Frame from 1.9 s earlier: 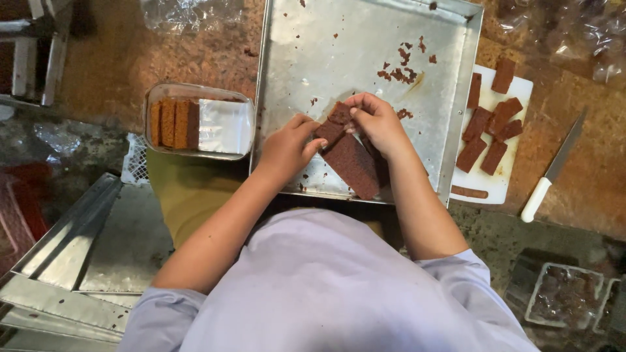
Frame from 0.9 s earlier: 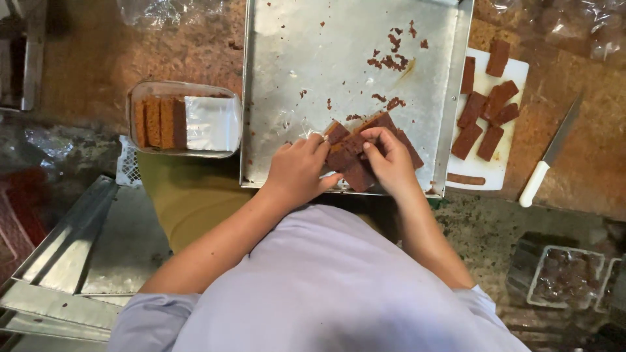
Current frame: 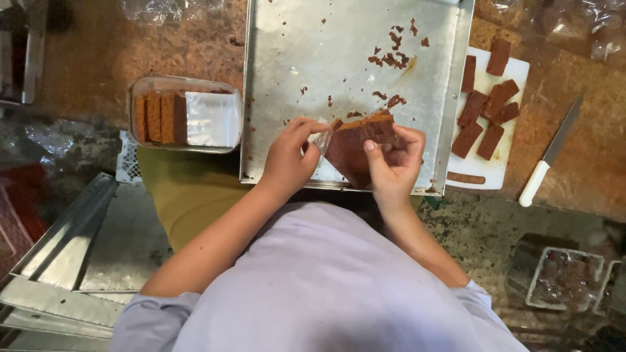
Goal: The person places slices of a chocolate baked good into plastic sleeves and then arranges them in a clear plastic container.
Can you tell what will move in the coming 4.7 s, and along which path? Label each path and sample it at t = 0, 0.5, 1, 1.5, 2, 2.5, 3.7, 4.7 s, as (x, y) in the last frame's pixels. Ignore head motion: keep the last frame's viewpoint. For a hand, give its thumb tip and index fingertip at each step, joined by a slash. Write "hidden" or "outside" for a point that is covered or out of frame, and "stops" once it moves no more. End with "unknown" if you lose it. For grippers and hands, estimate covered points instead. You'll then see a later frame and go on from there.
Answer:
cracked chocolate cake slice: (375, 131) (339, 136) (337, 129) (337, 137) (349, 177) hidden hidden hidden
chocolate cake slice: hidden hidden hidden hidden hidden (333, 140) (287, 130) hidden
clear plastic sleeve: (321, 139) (332, 126) (338, 123) (349, 136) (359, 177) hidden hidden hidden
clear plastic sleeve: hidden hidden hidden hidden hidden (211, 113) (282, 111) hidden
left hand: (314, 145)/(329, 129) (323, 154)/(340, 126) (352, 177)/(381, 150) (359, 194)/(393, 174) (327, 157)/(319, 165) (227, 124)/(228, 120) (282, 133)/(290, 105) (230, 128)/(234, 123)
right hand: (370, 142)/(399, 130) (332, 153)/(330, 149) (358, 134)/(360, 125) (348, 123)/(351, 120) (364, 157)/(346, 150) (375, 119)/(401, 106) (290, 141)/(276, 134) (338, 163)/(334, 131)

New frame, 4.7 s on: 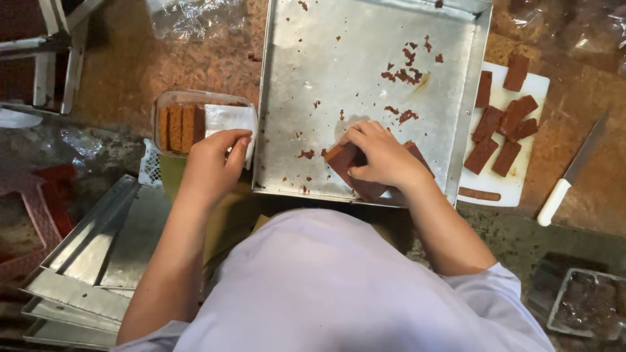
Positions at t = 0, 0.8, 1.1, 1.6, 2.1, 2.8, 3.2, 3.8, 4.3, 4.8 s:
chocolate cake slice: (342, 158) (302, 190) (312, 171) (308, 155) (310, 163) hidden hidden hidden hidden hidden
chocolate cake slice: hidden (333, 185) (333, 185) (333, 185) (333, 185) (333, 185) (334, 194) (301, 162) (373, 21) hidden
clear plastic sleeve: (230, 127) (285, 148) (287, 147) (300, 128) (308, 136) hidden hidden hidden hidden hidden
clear plastic sleeve: hidden hidden hidden hidden hidden (218, 135) (224, 134) (300, 125) (375, 22) hidden
left hand: (246, 140)/(250, 136) (272, 157)/(289, 133) (278, 165)/(289, 145) (297, 159)/(307, 124) (310, 163)/(313, 135) (249, 156)/(244, 138) (228, 141)/(219, 143) (298, 158)/(310, 131) (249, 146)/(252, 135) (240, 144)/(237, 138)
right hand: (350, 176)/(347, 145) (308, 203)/(302, 185) (317, 183)/(325, 157) (304, 173)/(305, 165) (328, 170)/(310, 160) (414, 116)/(460, 75) (329, 209)/(333, 181) (307, 164)/(300, 157) (411, 141)/(438, 98) (409, 171)/(420, 154)

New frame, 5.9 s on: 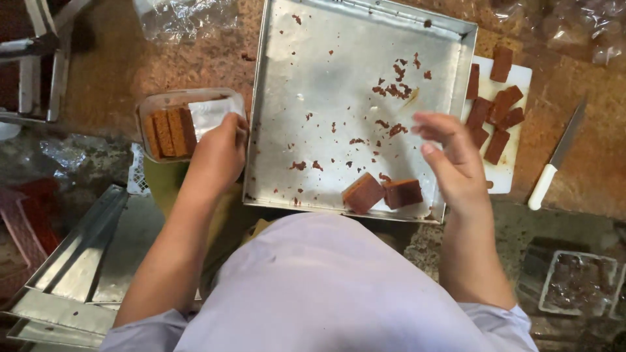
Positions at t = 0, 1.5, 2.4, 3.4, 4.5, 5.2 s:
chocolate cake slice: (402, 193) (326, 140) hidden hidden hidden hidden
chocolate cake slice: (363, 194) (363, 194) (340, 127) (311, 143) (346, 101) hidden
clear plastic sleeve: (215, 115) (337, 141) hidden hidden hidden hidden
clear plastic sleeve: hidden hidden (282, 139) (302, 121) (354, 117) hidden
left hand: (243, 135)/(243, 128) (351, 186)/(370, 171) (272, 155)/(290, 131) (292, 153)/(308, 108) (365, 189)/(380, 164) (258, 195)/(254, 187)
right hand: (423, 145)/(425, 114) (340, 140)/(333, 109) (344, 145)/(376, 122) (312, 163)/(313, 150) (371, 104)/(404, 62) (446, 167)/(459, 156)

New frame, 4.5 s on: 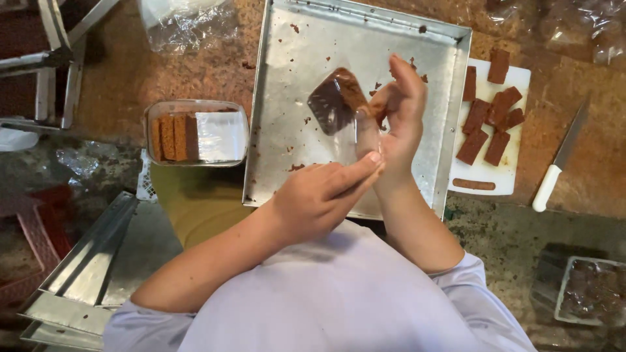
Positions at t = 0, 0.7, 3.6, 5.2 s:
metal baking tray with crumbs: (356, 110) (360, 113) outside hidden
left hand: (361, 188)/(374, 163) (261, 198)/(258, 191) (369, 85)/(364, 86) unknown
right hand: (362, 104)/(394, 64) (448, 169)/(461, 159) outside (207, 154)/(186, 66)

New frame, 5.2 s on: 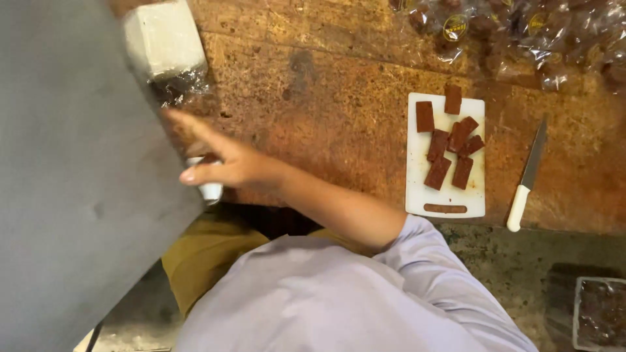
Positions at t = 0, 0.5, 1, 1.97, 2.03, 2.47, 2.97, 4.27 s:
metal baking tray with crumbs: hidden hidden (78, 330) (113, 294) stops
metal tray full of chocolate cake: (9, 71) (9, 71) (9, 71) (9, 71) (9, 71) (57, 122) (158, 128) (303, 126)
right hand: (184, 179)/(169, 113) (277, 94)/(275, 77) (354, 116)/(354, 109) (370, 142)/(370, 135) (371, 143)/(371, 136) (286, 153)/(272, 148) (311, 170)/(307, 148) (331, 193)/(341, 193)

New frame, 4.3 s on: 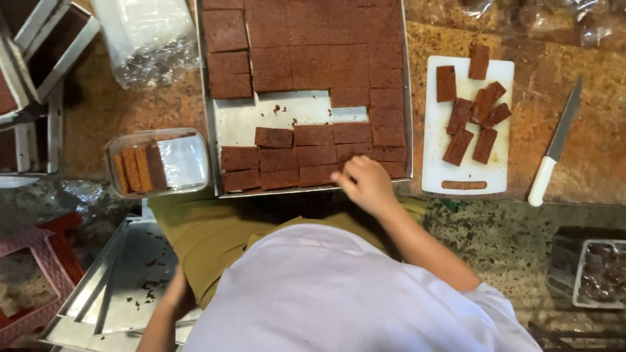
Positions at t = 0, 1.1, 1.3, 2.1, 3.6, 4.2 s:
chocolate cake slice: (352, 133) (361, 153) (365, 128) (274, 166) hidden hidden
chocolate cake slice: (313, 135) (313, 135) (313, 135) (313, 135) (295, 152) (270, 148)
clear plastic sleeve: hidden (192, 151) (194, 149) (255, 125) hidden hidden
clear plastic sleeve: hidden hidden hidden hidden (269, 170) (289, 146)
left hand: (184, 247)/(205, 261) (207, 157)/(205, 159) (205, 165)/(205, 155) (271, 171)/(269, 138) (261, 184)/(272, 156) (313, 195)/(327, 176)
right hand: (337, 174)/(348, 173) (367, 166)/(364, 145) (373, 148)/(384, 134) (286, 176)/(268, 158) (308, 163)/(329, 144) (294, 149)/(295, 132)

